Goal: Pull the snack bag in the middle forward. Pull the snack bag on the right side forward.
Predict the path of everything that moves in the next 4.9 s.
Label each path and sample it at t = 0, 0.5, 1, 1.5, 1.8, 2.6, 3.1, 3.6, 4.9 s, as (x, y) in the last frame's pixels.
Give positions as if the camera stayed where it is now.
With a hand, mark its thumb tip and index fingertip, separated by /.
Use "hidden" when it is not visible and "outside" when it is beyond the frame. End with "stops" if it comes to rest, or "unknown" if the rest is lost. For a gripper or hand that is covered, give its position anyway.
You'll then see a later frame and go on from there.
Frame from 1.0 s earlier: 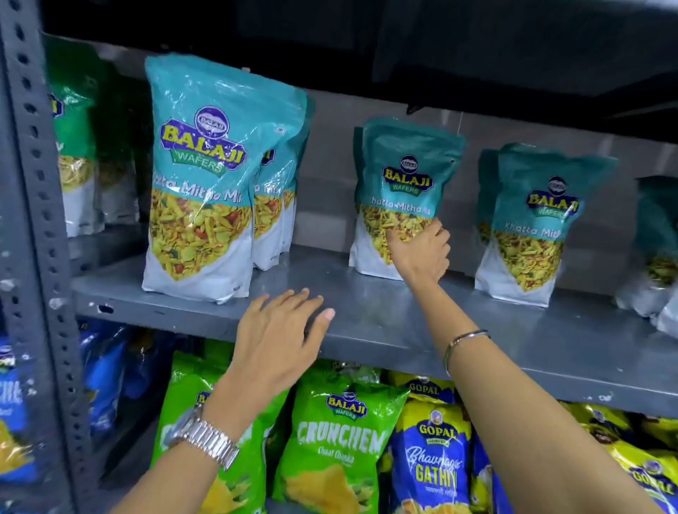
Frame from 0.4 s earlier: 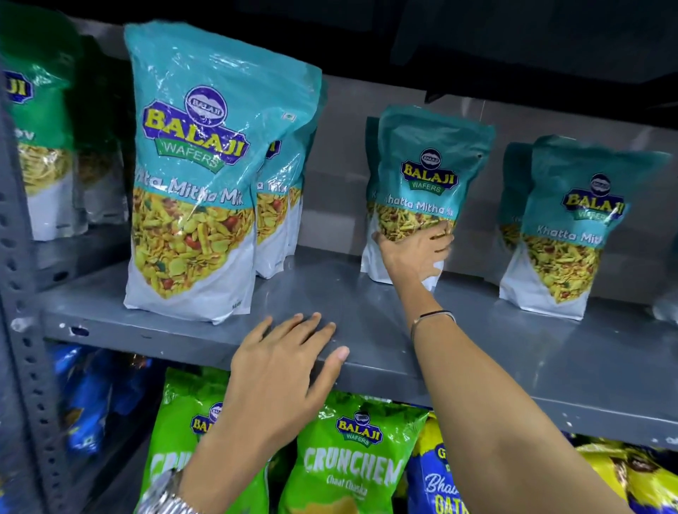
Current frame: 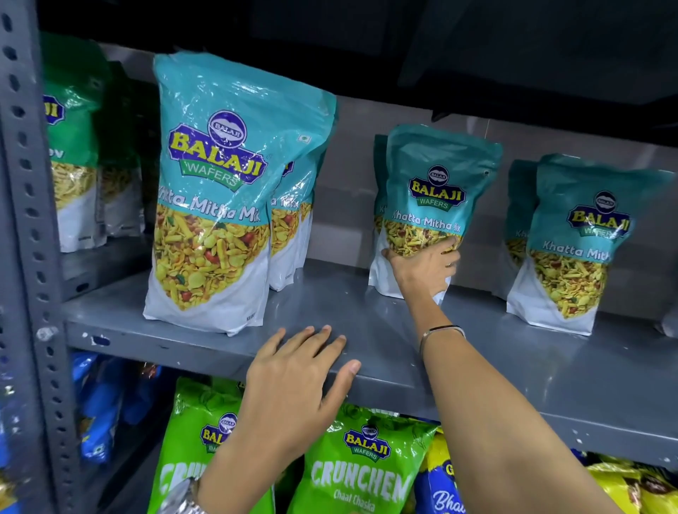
teal Balaji Khatta Mitha Mix bag: (432, 212) (434, 215) (447, 222) (457, 228) (460, 227) (454, 229) stops
teal Balaji Khatta Mitha Mix bag: (579, 244) (579, 244) (579, 244) (579, 244) (579, 244) (579, 244) (579, 244) (587, 242) (626, 256)
left hand: (349, 363)/(339, 350) (351, 363)/(338, 350) (350, 361)/(336, 344) (351, 359)/(338, 338) (350, 359)/(339, 336) (373, 379)/(371, 345) (591, 417)/(566, 377) (583, 408)/(542, 391) (595, 414)/(549, 387)
right hand: (384, 248)/(456, 240) (383, 257)/(462, 244) (384, 277)/(483, 261) (384, 288)/(497, 275) (384, 289)/(499, 278) (582, 300)/(670, 314) (666, 318)/outside (562, 268)/(624, 271) (576, 300)/(675, 292)

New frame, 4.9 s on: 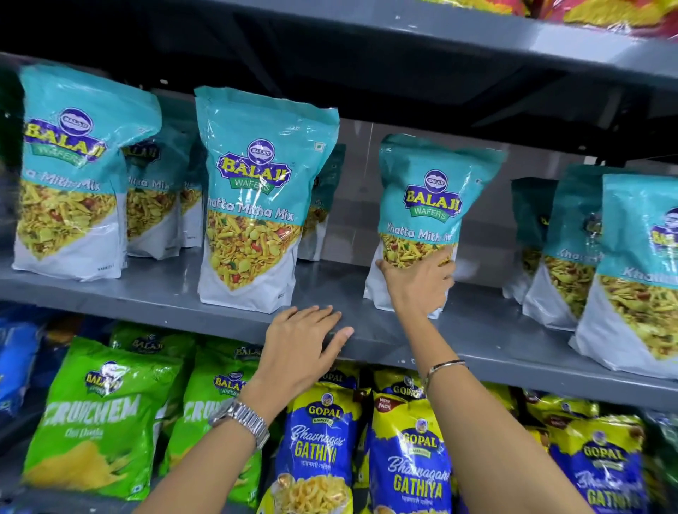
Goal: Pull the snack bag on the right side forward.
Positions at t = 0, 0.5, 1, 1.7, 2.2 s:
teal Balaji Khatta Mitha Mix bag: (426, 224) (438, 229) (441, 230) (434, 227) (433, 228)
right hand: (379, 257)/(451, 249) (378, 275)/(472, 262) (381, 282)/(475, 263) (381, 282)/(464, 260) (381, 281)/(463, 259)

